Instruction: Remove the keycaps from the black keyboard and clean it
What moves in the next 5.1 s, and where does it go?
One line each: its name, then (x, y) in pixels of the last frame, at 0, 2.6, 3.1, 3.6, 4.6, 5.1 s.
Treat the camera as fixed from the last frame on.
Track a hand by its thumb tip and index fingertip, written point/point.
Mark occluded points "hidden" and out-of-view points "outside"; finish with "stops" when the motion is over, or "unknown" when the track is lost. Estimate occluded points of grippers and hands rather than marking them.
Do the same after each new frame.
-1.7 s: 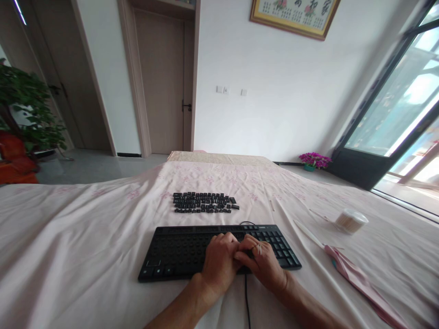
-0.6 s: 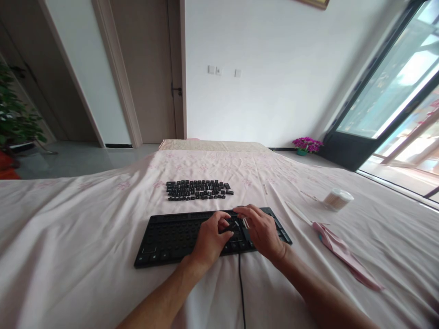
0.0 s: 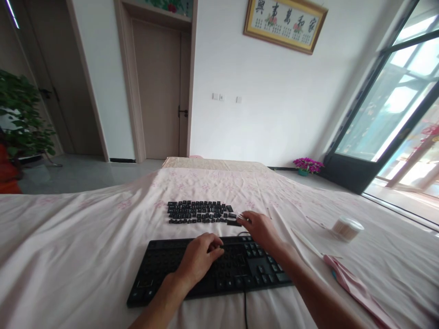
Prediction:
left hand: (222, 249)/(224, 246) (158, 240)/(166, 238) (158, 242)/(166, 239) (158, 244)/(166, 240) (165, 249)/(167, 241) (162, 242)/(163, 238)

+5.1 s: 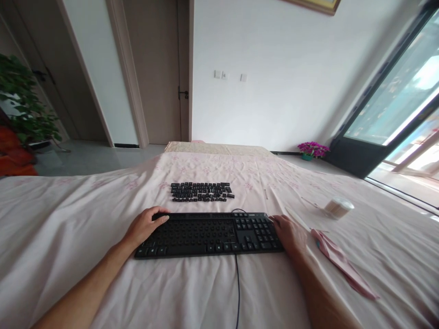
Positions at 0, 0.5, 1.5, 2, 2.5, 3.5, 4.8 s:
black keyboard: (211, 233) (207, 234) (204, 233) (215, 232) (224, 232) stops
wire keycap puller: hidden hidden (244, 200) (237, 210) (224, 213) (156, 231) (164, 236)
left hand: (167, 216)/(168, 213) (167, 216)/(169, 213) (225, 209)/(229, 208) (158, 260)/(174, 216) (175, 264)/(177, 219) (156, 257)/(159, 245) (156, 246)/(159, 246)

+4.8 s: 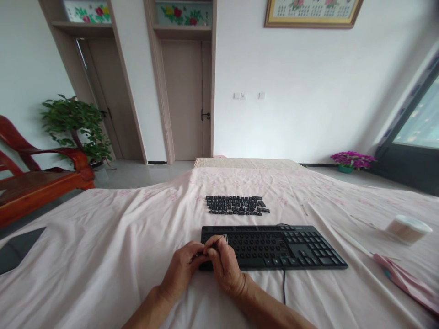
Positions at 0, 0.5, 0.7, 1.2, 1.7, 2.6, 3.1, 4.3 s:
wire keycap puller: (218, 244) (222, 238) (242, 237) (249, 240) (249, 238) (251, 235) (232, 245) (228, 251)
black keycap: hidden (199, 236) (202, 215) (206, 192) (209, 194) stops
left hand: (209, 254)/(210, 254) (203, 239)/(202, 229) (203, 218)/(201, 210) (207, 192)/(205, 191) (209, 193)/(209, 193) (207, 199)/(209, 200) (212, 250)/(213, 244) (222, 262)/(215, 264)
right hand: (212, 249)/(207, 252) (222, 241)/(217, 240) (237, 241)/(233, 240) (242, 242)/(238, 239) (243, 243)/(238, 239) (244, 240)/(238, 238) (227, 250)/(221, 251) (219, 260)/(218, 263)

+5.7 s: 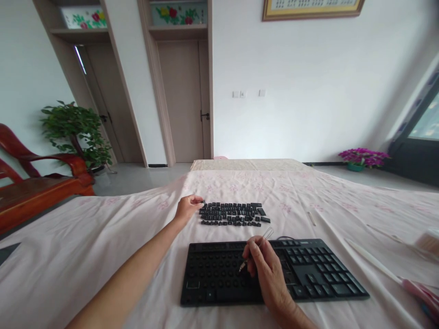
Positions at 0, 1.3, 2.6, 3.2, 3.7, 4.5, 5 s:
wire keycap puller: (255, 249) (254, 248) (248, 263) (228, 276) (213, 272) (226, 287) (231, 283)
right hand: (252, 242)/(248, 252) (250, 240)/(247, 251) (245, 257)/(241, 257) (220, 284)/(214, 288) (205, 289)/(204, 294) (217, 301)/(214, 306) (219, 293)/(211, 294)

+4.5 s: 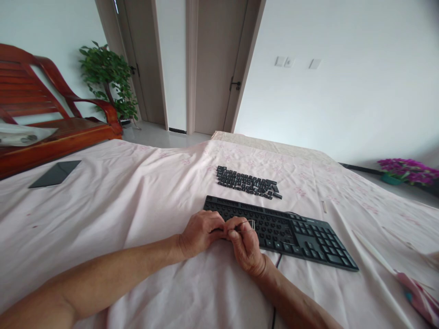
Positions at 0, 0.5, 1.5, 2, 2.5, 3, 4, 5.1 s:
left hand: (231, 233)/(227, 235) (227, 228)/(229, 227) (218, 217)/(223, 218) (217, 215)/(219, 215) (215, 212)/(220, 211) (216, 212)/(220, 212) (217, 212)/(219, 213) (213, 200)/(215, 199)
right hand: (234, 230)/(230, 233) (236, 226)/(229, 226) (238, 222)/(232, 218) (239, 221)/(232, 216) (235, 220)/(229, 218) (235, 221)/(229, 219) (236, 220)/(230, 215) (242, 221)/(235, 218)

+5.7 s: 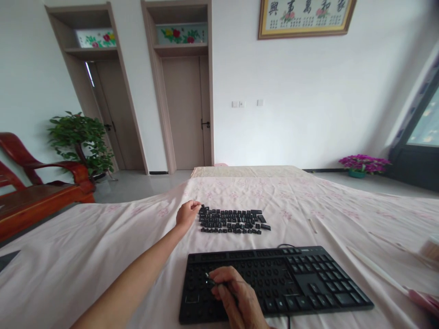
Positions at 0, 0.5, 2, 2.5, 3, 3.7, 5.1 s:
wire keycap puller: (224, 286) (224, 285) (226, 287) (227, 284) (242, 281) (256, 298) (262, 294)
black keycap: (201, 205) (212, 203) hidden hidden (208, 215) stops
left hand: (200, 207)/(201, 206) (211, 203)/(210, 204) unknown
right hand: (223, 289)/(215, 285) (223, 287)/(215, 287) (222, 287)/(215, 285) (225, 283)/(216, 279) (240, 271)/(236, 276) (249, 291)/(249, 300) (253, 301)/(250, 311)

